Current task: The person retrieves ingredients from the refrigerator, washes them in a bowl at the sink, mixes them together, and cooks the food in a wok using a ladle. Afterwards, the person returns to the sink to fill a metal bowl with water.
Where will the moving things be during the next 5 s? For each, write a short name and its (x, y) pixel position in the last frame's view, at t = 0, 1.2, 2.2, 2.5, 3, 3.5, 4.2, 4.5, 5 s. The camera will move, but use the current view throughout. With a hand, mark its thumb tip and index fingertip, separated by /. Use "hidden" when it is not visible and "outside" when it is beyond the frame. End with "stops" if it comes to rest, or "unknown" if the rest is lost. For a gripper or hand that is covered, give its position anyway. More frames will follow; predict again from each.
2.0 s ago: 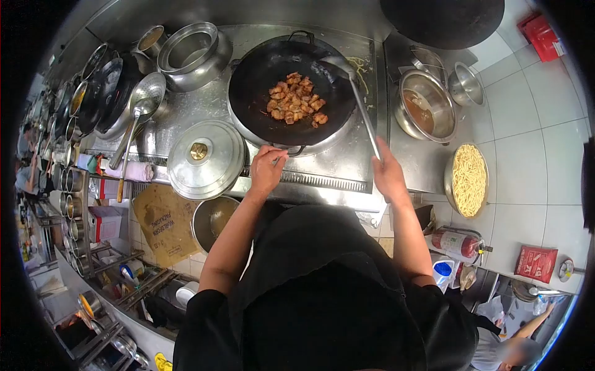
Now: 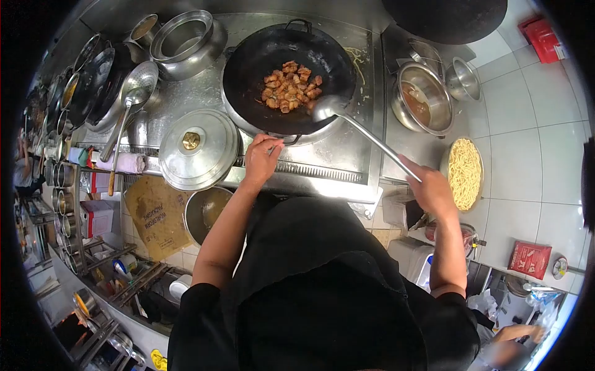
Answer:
long-handled steel ladle: (364, 133) (359, 126) (349, 104) (331, 113) (358, 104) (333, 111) (335, 110) (355, 114) (367, 105)
right hand: (412, 179)/(405, 156) (398, 181)/(395, 158) (383, 155)/(379, 132) (374, 155)/(367, 135) (393, 156)/(391, 132) (376, 154)/(366, 133) (375, 153)/(368, 132) (394, 162)/(389, 139) (401, 154)/(399, 132)

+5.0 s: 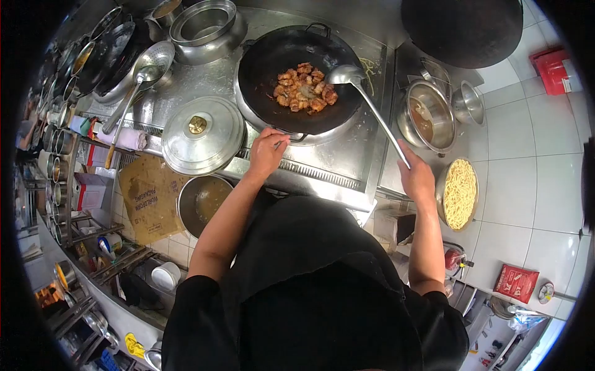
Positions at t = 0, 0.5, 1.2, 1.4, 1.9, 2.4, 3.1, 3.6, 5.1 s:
long-handled steel ladle: (377, 113) (354, 108) (362, 125) (355, 125) (369, 128) (357, 139) (360, 109) (347, 110) (343, 117)
right hand: (404, 164)/(404, 143) (383, 160)/(384, 138) (395, 181)/(394, 159) (385, 179)/(385, 158) (401, 187)/(401, 165) (391, 189)/(389, 168) (383, 167)/(385, 148) (363, 158)/(366, 141) (382, 170)/(380, 149)

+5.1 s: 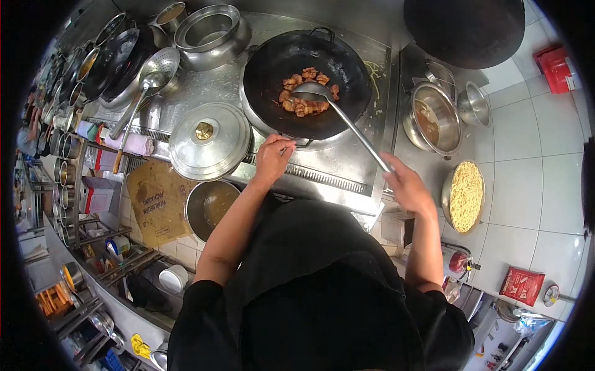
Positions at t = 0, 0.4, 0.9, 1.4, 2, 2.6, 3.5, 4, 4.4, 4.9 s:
long-handled steel ladle: (348, 122) (355, 117) (347, 115) (350, 119) (351, 119) (384, 113) (450, 124) (452, 131) (454, 143) (454, 143)
round metal lid with brass knob: (210, 140) (210, 140) (210, 140) (210, 140) (210, 140) (211, 139) (270, 82) (316, 86) (315, 91) hidden
left hand: (294, 148)/(294, 142) (294, 148)/(294, 142) (294, 148)/(294, 142) (294, 148)/(294, 142) (292, 148)/(292, 142) (214, 136)/(205, 121) (261, 71)/(254, 58) (318, 79)/(316, 70) (326, 67)/(324, 45) (450, 185)/(450, 177)
right hand: (387, 174)/(385, 153) (382, 167)/(382, 149) (375, 158)/(374, 144) (385, 167)/(381, 151) (380, 174)/(380, 156) (393, 176)/(397, 159) (441, 152)/(449, 144) (444, 167)/(461, 164) (406, 277)/(416, 285) (294, 311)/(292, 308)

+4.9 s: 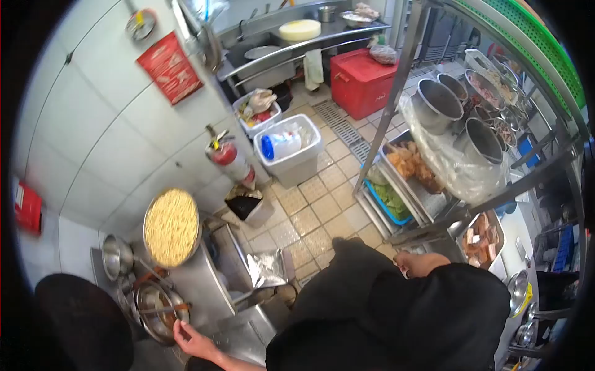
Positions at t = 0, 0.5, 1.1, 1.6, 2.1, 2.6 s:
left hand: (183, 322)/(178, 320) (275, 178)/(268, 171) (265, 126)/(263, 127) (269, 110)/(268, 113) (297, 65)/(296, 68) (272, 60)/(271, 62)
right hand: (395, 261)/(394, 263) (383, 208)/(382, 212) (345, 139)/(347, 143) (382, 126)/(384, 131) (395, 95)/(394, 99) (375, 77)/(374, 78)

